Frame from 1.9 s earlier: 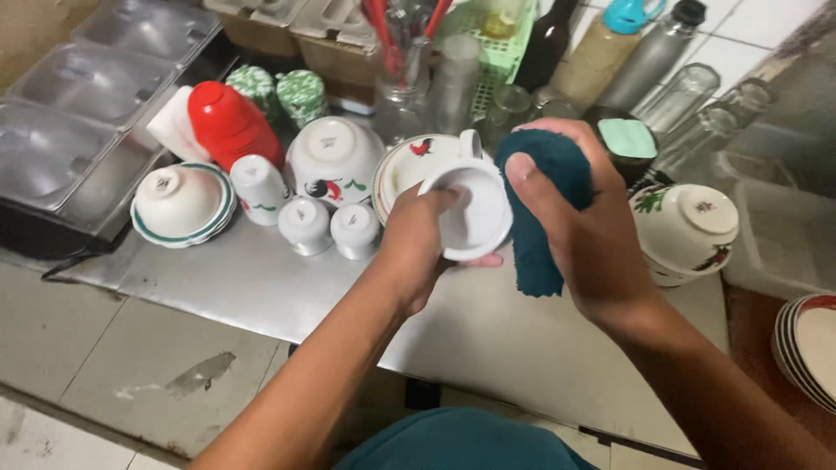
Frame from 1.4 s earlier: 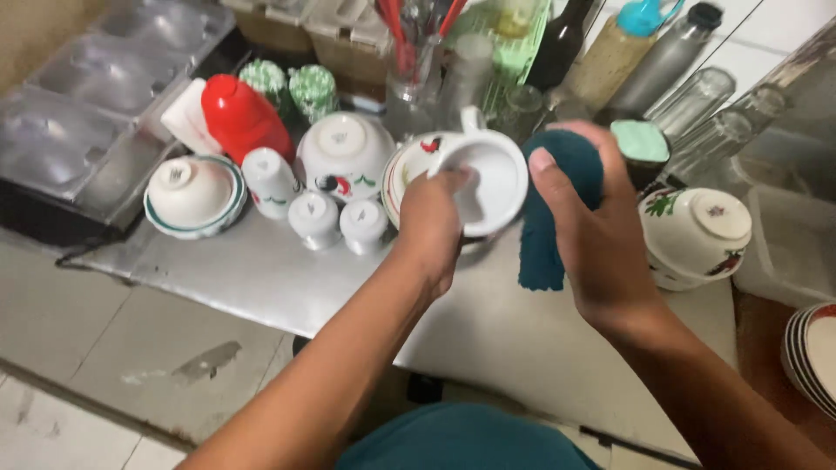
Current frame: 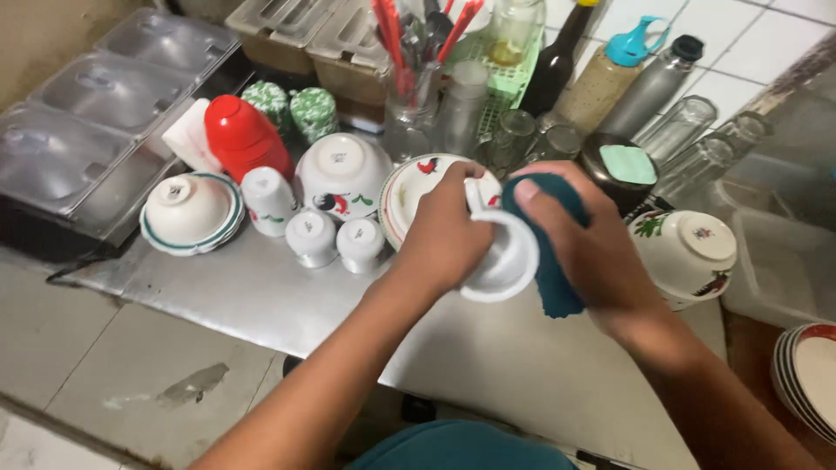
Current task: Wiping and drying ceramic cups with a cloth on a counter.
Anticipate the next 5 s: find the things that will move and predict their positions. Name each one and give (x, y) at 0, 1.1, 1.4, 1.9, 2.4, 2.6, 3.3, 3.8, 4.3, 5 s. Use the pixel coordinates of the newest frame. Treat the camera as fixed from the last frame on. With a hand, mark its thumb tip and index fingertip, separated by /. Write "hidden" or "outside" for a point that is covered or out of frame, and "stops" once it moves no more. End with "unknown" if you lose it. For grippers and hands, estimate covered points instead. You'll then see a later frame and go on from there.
white ceramic cup with green pattern: (496, 253) (476, 219) (517, 227) (510, 251) (512, 217) (494, 207) (481, 212) (455, 159) (467, 156) (438, 170)
dark teal cloth: (551, 238) (536, 234) (576, 233) (568, 239) (569, 227) (554, 219) (544, 219) (536, 215) (544, 227) (576, 250)
left hand: (484, 222)/(486, 177) (453, 211)/(461, 210) (488, 222)/(470, 221) (488, 228)/(480, 225) (487, 204)/(498, 224) (474, 204)/(497, 222) (468, 198)/(482, 195) (440, 158)/(453, 154) (431, 145)/(449, 136) (389, 139)/(442, 136)
right hand: (526, 190)/(516, 184) (493, 220)/(532, 179) (545, 224)/(553, 182) (537, 208)/(534, 187) (562, 183)/(562, 164) (549, 188)/(560, 160) (516, 197)/(528, 164) (523, 176)/(524, 156) (510, 206)/(519, 196) (622, 194)/(548, 189)

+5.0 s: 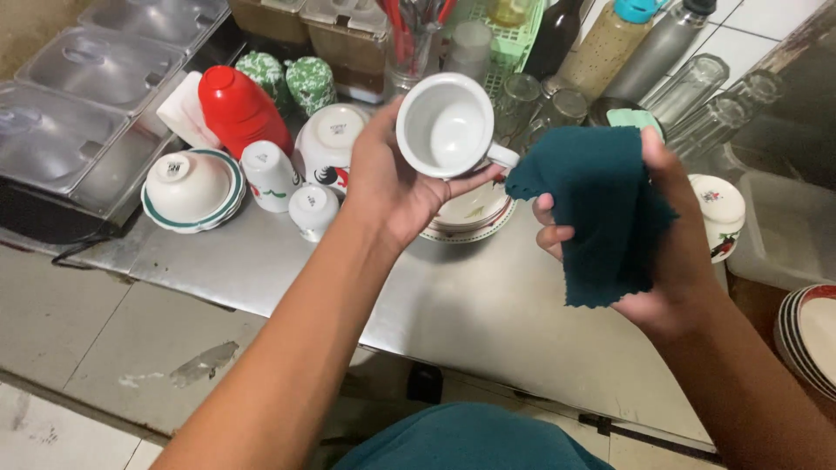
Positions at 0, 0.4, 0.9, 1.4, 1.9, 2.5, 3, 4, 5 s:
white ceramic cup with green pattern: (445, 125) (458, 125) (507, 157) (507, 170) (484, 153) (487, 183) (484, 200) (490, 191) (541, 170)
dark teal cloth: (596, 206) (612, 168) (577, 130) (555, 150) (528, 187) (527, 201) (527, 210) (528, 200) (597, 220)
left hand: (393, 90)/(449, 89) (393, 77)/(468, 87) (465, 98)/(515, 118) (475, 111)/(520, 130) (454, 102)/(490, 125) (480, 120)/(475, 139) (475, 140)/(487, 169) (487, 134)/(470, 156) (555, 201)/(527, 141)
right hand: (653, 138)/(565, 143) (643, 107)/(598, 91) (541, 139)/(566, 81) (518, 162)/(539, 101) (491, 213)/(494, 157) (505, 233)/(503, 194) (507, 247)/(494, 190) (505, 208)/(519, 196) (639, 214)/(588, 216)

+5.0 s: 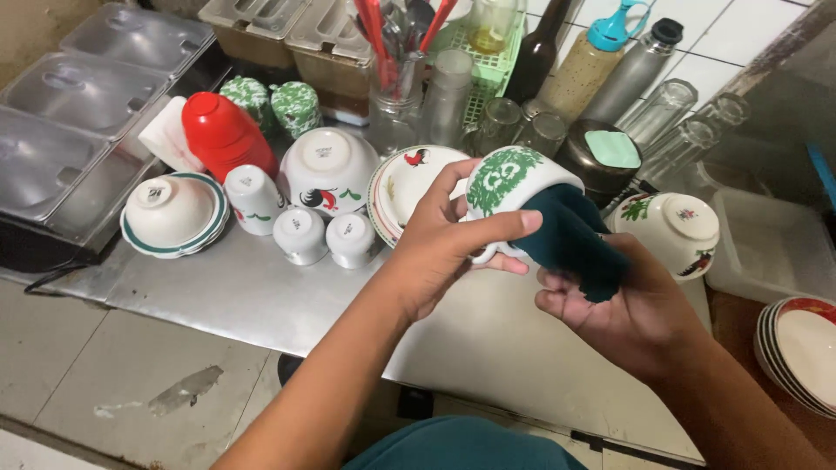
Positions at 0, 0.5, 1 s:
white ceramic cup with green pattern: (515, 193) (467, 178) (489, 189)
dark teal cloth: (571, 239) (662, 176) (554, 196)
left hand: (528, 224)/(501, 166) (463, 206)/(455, 137) (482, 232)/(495, 125)
right hand: (609, 233)/(563, 235) (684, 212)/(643, 162) (561, 193)/(560, 174)

